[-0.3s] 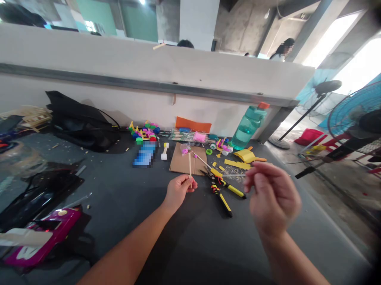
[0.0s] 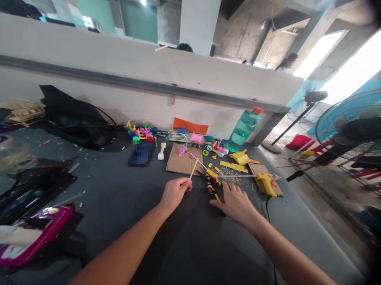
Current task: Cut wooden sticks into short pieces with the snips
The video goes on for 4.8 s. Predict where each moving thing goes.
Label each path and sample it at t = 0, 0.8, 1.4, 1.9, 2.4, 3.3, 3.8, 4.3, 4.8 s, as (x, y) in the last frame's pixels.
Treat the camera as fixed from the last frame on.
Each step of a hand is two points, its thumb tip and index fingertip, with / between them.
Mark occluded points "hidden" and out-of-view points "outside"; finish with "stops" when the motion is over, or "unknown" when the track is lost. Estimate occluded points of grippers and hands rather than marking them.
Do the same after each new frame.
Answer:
yellow and black snips: (213, 186) (211, 199) (212, 205) (212, 206) (211, 205) (212, 205) (211, 206) (214, 205) (214, 206)
thin wooden stick: (193, 169) (193, 167) (197, 170) (196, 172) (197, 173) (196, 174) (198, 171) (201, 171) (202, 171)
left hand: (191, 181)/(193, 187) (184, 180)/(186, 183) (185, 183)/(187, 187) (184, 183)/(185, 187) (184, 183)/(184, 188) (185, 184)/(184, 189) (187, 182)/(187, 188) (190, 181)/(189, 185) (191, 180)/(190, 188)
right hand: (214, 197)/(222, 181) (218, 214)/(213, 205) (216, 217)/(211, 216) (215, 216)/(212, 217) (215, 216)/(212, 217) (215, 217)/(210, 216) (216, 218)/(212, 218) (215, 216)/(210, 213) (216, 217)/(210, 214)

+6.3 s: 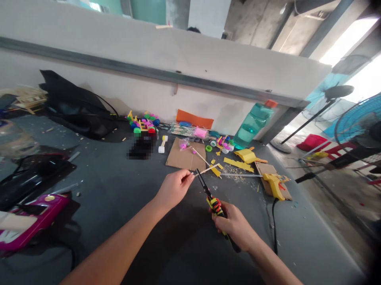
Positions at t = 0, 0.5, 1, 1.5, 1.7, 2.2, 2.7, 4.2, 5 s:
yellow and black snips: (215, 207) (215, 204) (216, 201) (225, 192) (225, 192) (227, 192) hidden (226, 193) (223, 195)
thin wooden stick: (206, 170) (205, 171) (208, 170) (219, 162) (220, 162) (220, 161) (224, 162) (222, 156) (222, 156)
left hand: (193, 176)/(190, 184) (192, 178)/(191, 183) (190, 172)/(191, 175) (195, 159)/(192, 158) (195, 154)/(191, 157) (207, 153)/(207, 166) (213, 161)/(208, 168) (209, 158)/(206, 163) (210, 158)/(206, 166)
right hand: (216, 218)/(210, 215) (215, 218)/(209, 211) (216, 213)/(210, 208) (224, 203)/(218, 198) (224, 202)/(218, 197) (226, 202)/(222, 198) unknown

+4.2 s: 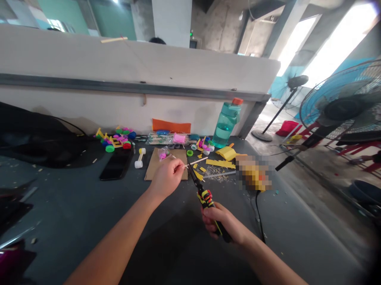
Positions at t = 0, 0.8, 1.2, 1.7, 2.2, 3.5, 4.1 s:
right hand: (204, 212)/(205, 212) (202, 219)/(204, 217) (203, 218)/(204, 216) (201, 218)/(202, 216) (202, 216)/(203, 215) (204, 211)/(204, 212) (205, 219)/(204, 214)

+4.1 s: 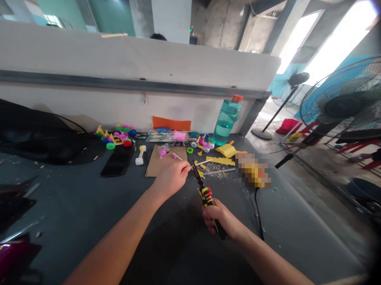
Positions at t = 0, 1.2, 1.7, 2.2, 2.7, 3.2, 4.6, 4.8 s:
right hand: (205, 213)/(204, 209) (207, 214)/(206, 210) (205, 205)/(205, 206) (206, 207)/(205, 208) (204, 209)/(204, 208) (207, 206)/(203, 210) (203, 213)/(203, 211) (204, 207)/(203, 209)

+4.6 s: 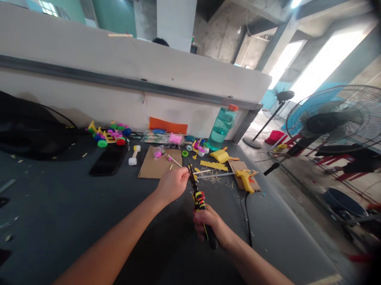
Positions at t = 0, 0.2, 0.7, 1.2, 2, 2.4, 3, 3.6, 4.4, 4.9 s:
yellow and black snips: (199, 200) (198, 198) (199, 198) (198, 200) (201, 196) (202, 196) (203, 197) (200, 189) (202, 187) (203, 186)
thin wooden stick: (201, 172) (198, 171) (198, 171) (197, 172) (199, 167) (200, 168) (200, 167) (191, 168) stops
right hand: (196, 216)/(196, 215) (198, 209)/(196, 212) (200, 209)/(194, 215) (198, 213)/(196, 213) (198, 206)/(198, 209) (201, 204)/(197, 207) (204, 213)/(196, 206) (199, 202)/(198, 201) (202, 201)/(200, 197) (202, 199)/(200, 198)

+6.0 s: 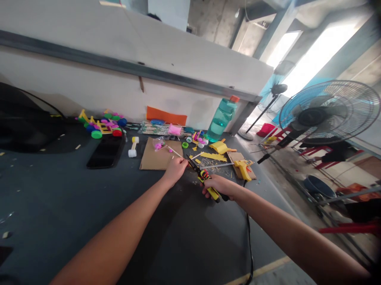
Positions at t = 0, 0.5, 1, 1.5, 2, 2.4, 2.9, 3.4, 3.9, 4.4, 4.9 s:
yellow and black snips: (205, 177) (205, 177) (203, 178) (209, 179) (212, 181) (208, 180) (207, 183) stops
thin wooden stick: (194, 158) (194, 159) (187, 162) (184, 160) (191, 169) (187, 166) stops
left hand: (187, 161)/(188, 168) (187, 161)/(188, 169) (187, 162)/(187, 168) (189, 161)/(190, 165) (194, 171)/(194, 175) (190, 164)/(191, 171) (190, 163)/(189, 171) stops
right hand: (204, 188)/(202, 188) (205, 188)/(203, 190) (203, 188)/(206, 190) (208, 189)/(207, 190) (211, 192)/(209, 190) (208, 192)/(207, 191) (207, 194)/(206, 194) (204, 193)/(204, 192) (204, 194)/(205, 197) (204, 196)/(205, 196) (204, 196)/(202, 195)

